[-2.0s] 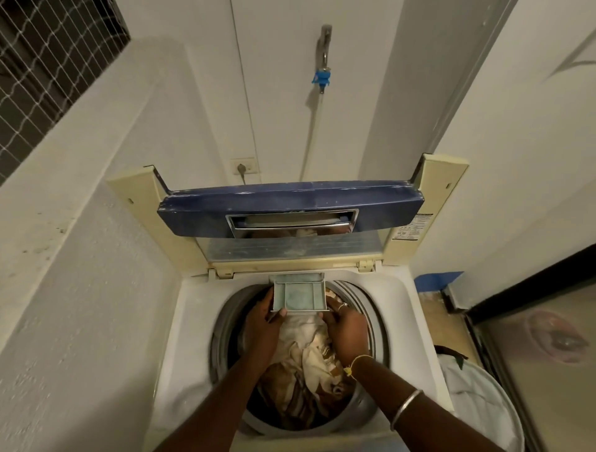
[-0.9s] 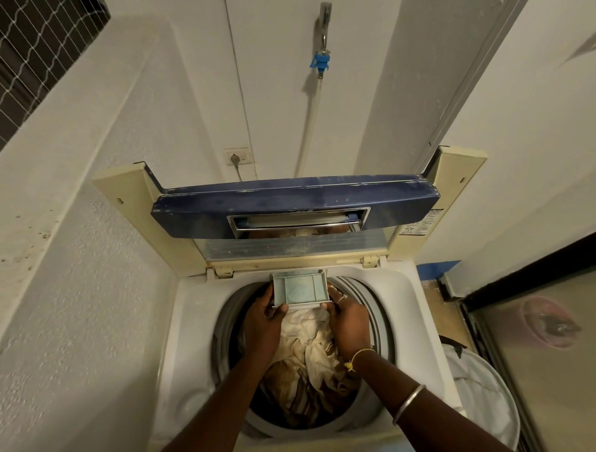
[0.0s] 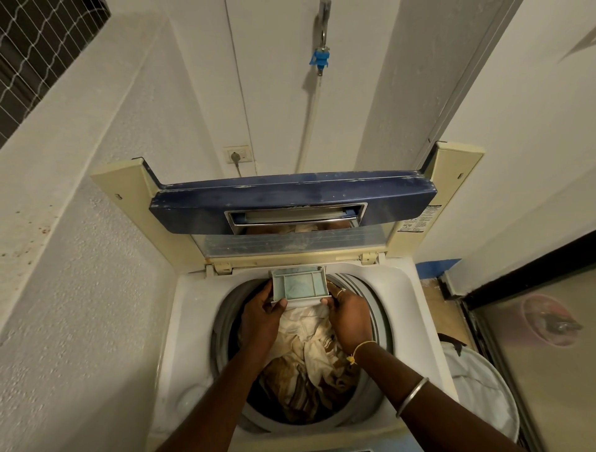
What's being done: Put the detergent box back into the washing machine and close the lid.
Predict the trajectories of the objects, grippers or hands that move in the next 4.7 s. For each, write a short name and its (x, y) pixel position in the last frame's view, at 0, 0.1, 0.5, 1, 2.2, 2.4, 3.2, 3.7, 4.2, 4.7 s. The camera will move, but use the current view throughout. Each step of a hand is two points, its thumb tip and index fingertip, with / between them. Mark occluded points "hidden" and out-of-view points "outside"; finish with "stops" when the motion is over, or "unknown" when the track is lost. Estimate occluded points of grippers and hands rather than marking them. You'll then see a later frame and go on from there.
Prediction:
pale detergent drawer: (300, 286) (299, 286) (299, 286) (298, 286) (299, 286) (299, 281) (299, 283) (298, 278) stops
left hand: (285, 301)/(274, 279) (285, 301)/(274, 280) (284, 301)/(275, 281) (282, 301)/(273, 282) (286, 302)/(279, 279) (283, 294)/(281, 280) (284, 300)/(275, 278) (278, 285)/(272, 276) (277, 270)/(277, 286) (277, 267)/(287, 293)
right hand: (327, 297)/(321, 284) (328, 297)/(321, 285) (327, 296)/(323, 286) (325, 297)/(323, 284) (330, 297)/(322, 281) (330, 290)/(324, 279) (330, 291)/(322, 279) (327, 282)/(325, 286) (321, 270)/(328, 281) (320, 267)/(327, 287)

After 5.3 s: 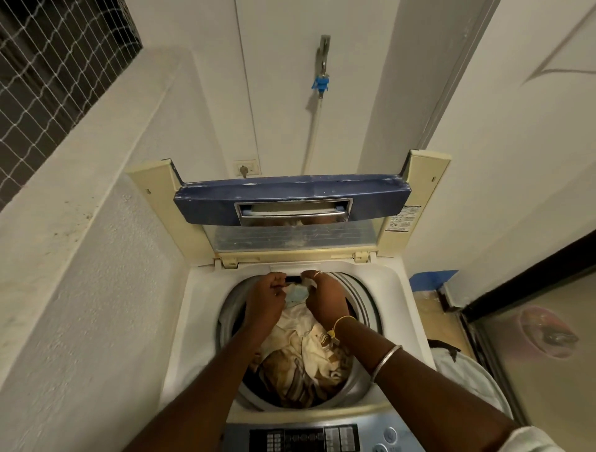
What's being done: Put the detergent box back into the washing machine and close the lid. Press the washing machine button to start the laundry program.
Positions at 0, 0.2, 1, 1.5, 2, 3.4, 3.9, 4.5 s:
blue and cream folding washing machine lid: (293, 211) (293, 211) (293, 211) (293, 211) (293, 211) (298, 316) (300, 319) (299, 322)
left hand: (283, 291)/(286, 278) (281, 291)/(280, 279) (276, 296)/(267, 267) (272, 272)/(270, 240) (272, 256)/(283, 218) (287, 398)/(286, 404) (285, 406)/(287, 406) (286, 401)/(291, 392)
right hand: (313, 292)/(303, 276) (311, 289)/(307, 285) (308, 289)/(318, 263) (319, 281)/(315, 249) (312, 249)/(307, 210) (327, 414)/(324, 412) (328, 418)/(319, 406) (324, 411)/(315, 403)

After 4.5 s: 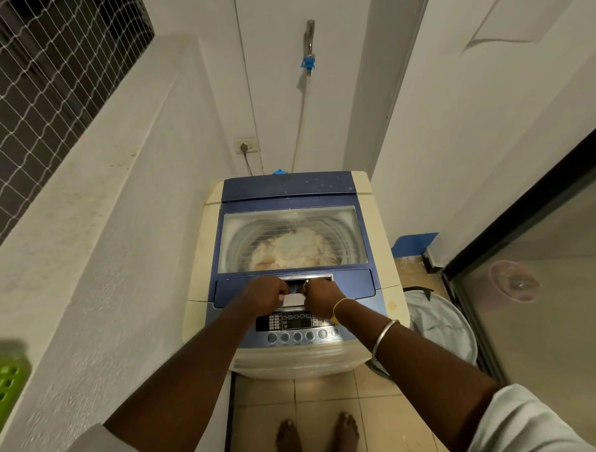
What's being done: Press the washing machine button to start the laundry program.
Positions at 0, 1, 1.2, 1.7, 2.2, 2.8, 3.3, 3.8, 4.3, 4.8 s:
left hand: (283, 294)/(286, 292) (282, 294)/(288, 294) (283, 297)/(288, 292) (289, 306)/(294, 289) (296, 320)/(296, 295) (288, 320)/(283, 300) (288, 317)/(284, 300) (289, 316)/(287, 297) (270, 329)/(270, 301) (257, 333)/(256, 309)
right hand: (311, 299)/(305, 298) (312, 299)/(305, 296) (321, 286)/(310, 282) (367, 320)/(357, 311) (375, 351)/(368, 318) (370, 349)/(363, 311) (369, 347)/(363, 311) (369, 343)/(363, 309) (326, 361)/(313, 320) (288, 382)/(283, 334)

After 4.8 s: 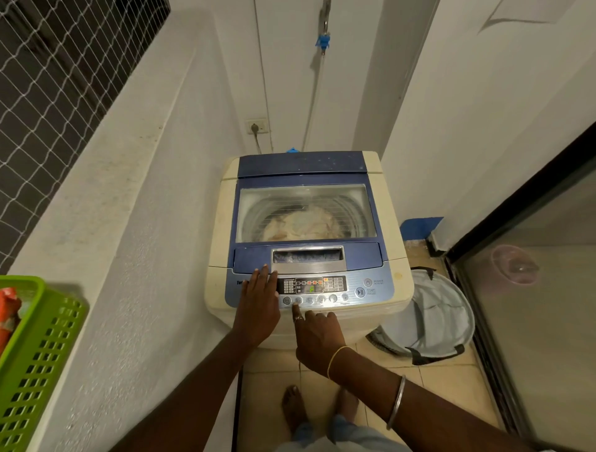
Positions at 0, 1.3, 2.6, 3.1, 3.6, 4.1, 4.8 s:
left hand: (274, 296)/(272, 275) (280, 294)/(283, 271) (341, 304)/(333, 284) (359, 314)/(342, 291) (351, 312)/(334, 292) (347, 307)/(333, 286) (349, 324)/(337, 299)
right hand: (302, 336)/(298, 296) (312, 321)/(301, 293) (362, 327)/(366, 290) (377, 323)/(379, 285) (365, 317)/(369, 282) (366, 318)/(371, 281) (368, 338)/(371, 299)

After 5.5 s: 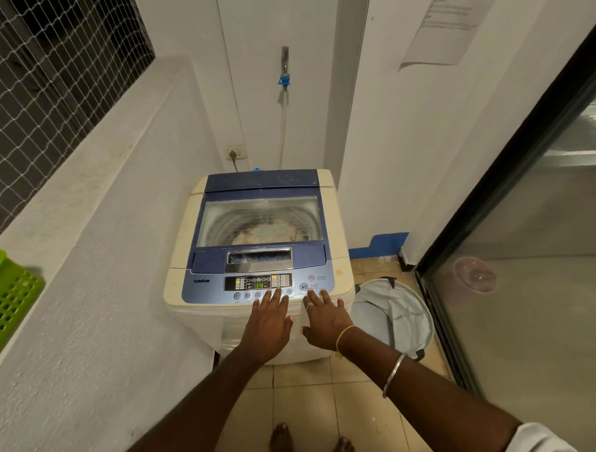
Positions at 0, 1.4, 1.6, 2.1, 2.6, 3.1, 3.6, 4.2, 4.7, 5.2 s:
left hand: (291, 314)/(285, 293) (297, 305)/(292, 290) (297, 313)/(290, 308) (306, 283)/(295, 266) (303, 273)/(297, 252) (292, 286)/(289, 267) (284, 309)/(279, 286) stops
right hand: (300, 326)/(305, 294) (303, 317)/(307, 284) (305, 314)/(309, 282) (308, 299)/(314, 269) (317, 289)/(317, 261) (316, 314)/(311, 295) (311, 318)/(304, 298) (306, 319)/(301, 292) (299, 316)/(300, 287) (298, 313)/(301, 285)

